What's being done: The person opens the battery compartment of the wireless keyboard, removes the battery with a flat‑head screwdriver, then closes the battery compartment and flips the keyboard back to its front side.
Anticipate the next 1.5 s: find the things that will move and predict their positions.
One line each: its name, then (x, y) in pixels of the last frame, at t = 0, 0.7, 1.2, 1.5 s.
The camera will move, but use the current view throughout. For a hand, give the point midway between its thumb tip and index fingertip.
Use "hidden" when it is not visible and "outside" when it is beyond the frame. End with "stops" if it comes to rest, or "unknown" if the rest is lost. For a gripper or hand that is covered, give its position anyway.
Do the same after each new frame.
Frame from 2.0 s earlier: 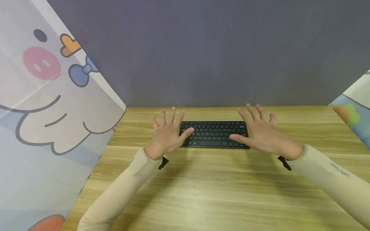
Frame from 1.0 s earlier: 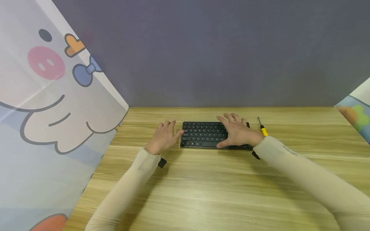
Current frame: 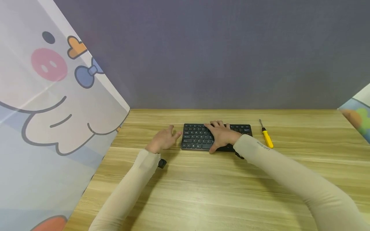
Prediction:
black wireless keyboard: (218, 137) (218, 137) (216, 131) (215, 129)

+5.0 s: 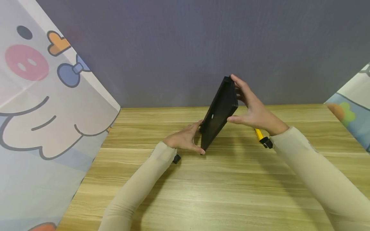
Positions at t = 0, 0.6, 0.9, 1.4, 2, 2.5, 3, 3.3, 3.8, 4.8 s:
black wireless keyboard: (219, 114) (224, 114) (225, 116) (225, 123) (217, 129) (213, 135) (211, 140) (211, 140) (211, 138) (210, 137)
small black battery cover: hidden hidden hidden hidden hidden (232, 118) (231, 127) (231, 127) (230, 126) (228, 125)
left hand: (204, 137) (206, 138) (204, 138) (198, 139) (188, 140) (185, 141) (186, 142) (185, 142) (184, 139) (183, 137)
right hand: (231, 97) (240, 98) (244, 99) (253, 110) (248, 121) (245, 126) (244, 137) (242, 136) (240, 133) (227, 124)

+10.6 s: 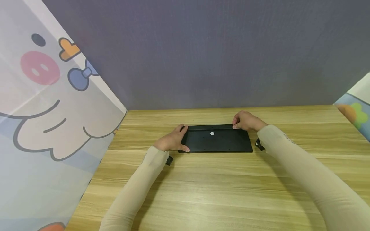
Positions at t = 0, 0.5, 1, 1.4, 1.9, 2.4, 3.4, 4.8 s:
right hand: (235, 127) (235, 127) (235, 127) (236, 127) (236, 127) (236, 127) (234, 118) (235, 121)

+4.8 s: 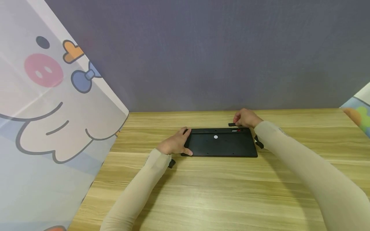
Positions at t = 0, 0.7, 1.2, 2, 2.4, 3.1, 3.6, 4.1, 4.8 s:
yellow-handled screwdriver: hidden hidden (269, 136) (272, 145) (272, 145) (274, 140) (273, 127) (262, 119) (252, 119)
right hand: (237, 124) (237, 124) (250, 121) (271, 140) (268, 152) (271, 147) (272, 130) (264, 119) (255, 116)

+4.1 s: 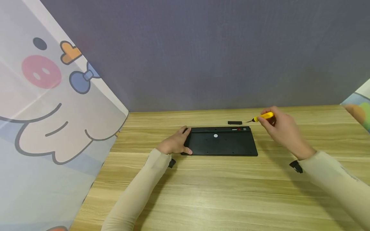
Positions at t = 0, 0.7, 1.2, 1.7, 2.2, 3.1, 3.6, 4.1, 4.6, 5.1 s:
yellow-handled screwdriver: (261, 117) (251, 117) (251, 117) (250, 118) (249, 119) (248, 119) (250, 117) (245, 118) (245, 117) (248, 117)
right hand: (263, 118) (254, 115) (254, 113) (253, 114) (250, 116) (251, 114) (252, 110) (245, 110) (246, 107) (251, 108)

